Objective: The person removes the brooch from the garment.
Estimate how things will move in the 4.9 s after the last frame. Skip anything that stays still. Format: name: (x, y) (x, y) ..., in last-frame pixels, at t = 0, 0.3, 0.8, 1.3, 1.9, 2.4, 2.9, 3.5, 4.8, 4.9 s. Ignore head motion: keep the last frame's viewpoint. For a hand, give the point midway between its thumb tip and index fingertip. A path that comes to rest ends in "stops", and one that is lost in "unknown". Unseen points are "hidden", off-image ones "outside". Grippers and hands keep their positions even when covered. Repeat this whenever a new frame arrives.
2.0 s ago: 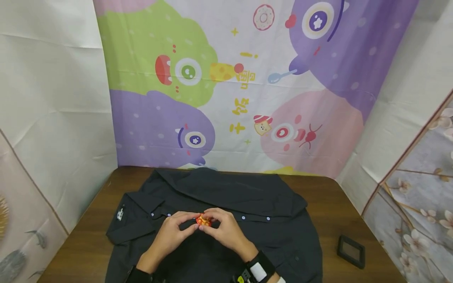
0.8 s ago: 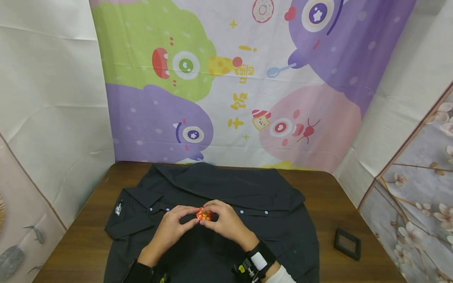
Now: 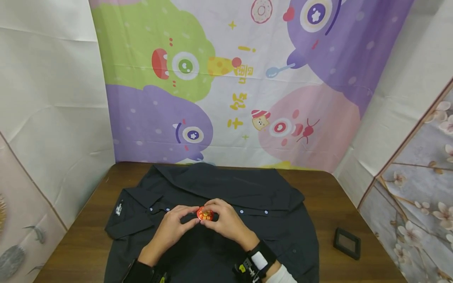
round red and yellow brooch: (205, 215) (207, 212) (207, 211) (210, 210) (215, 206) (220, 203) (223, 201) (229, 199) (238, 197) (239, 196)
right hand: (201, 214) (202, 212) (202, 211) (205, 209) (209, 204) (214, 202) (216, 200) (222, 198) (232, 195) (232, 195)

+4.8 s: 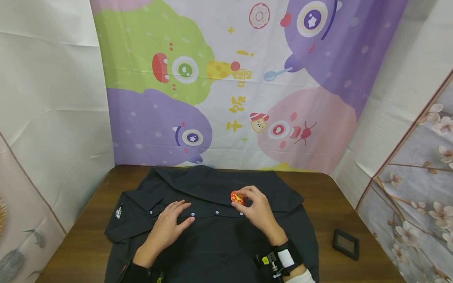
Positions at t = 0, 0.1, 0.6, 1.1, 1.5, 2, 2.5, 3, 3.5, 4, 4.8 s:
round red and yellow brooch: (238, 198) (239, 198) (243, 197) (246, 198) (250, 198) (256, 197) (262, 198) (267, 197) (273, 198) (279, 200) (289, 202)
right hand: (231, 196) (232, 196) (235, 196) (239, 196) (243, 196) (248, 195) (254, 196) (258, 196) (265, 197) (270, 197) (280, 199)

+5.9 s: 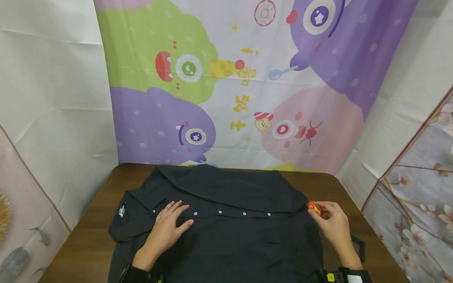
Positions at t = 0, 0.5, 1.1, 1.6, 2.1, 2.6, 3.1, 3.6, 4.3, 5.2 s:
round red and yellow brooch: (315, 208) (319, 211) (326, 214) (332, 217) (338, 221) (342, 224) (346, 228) (349, 232) (352, 237) (350, 240)
right hand: (305, 204) (309, 206) (315, 208) (320, 211) (324, 214) (329, 218) (335, 222) (337, 225) (340, 230) (338, 233)

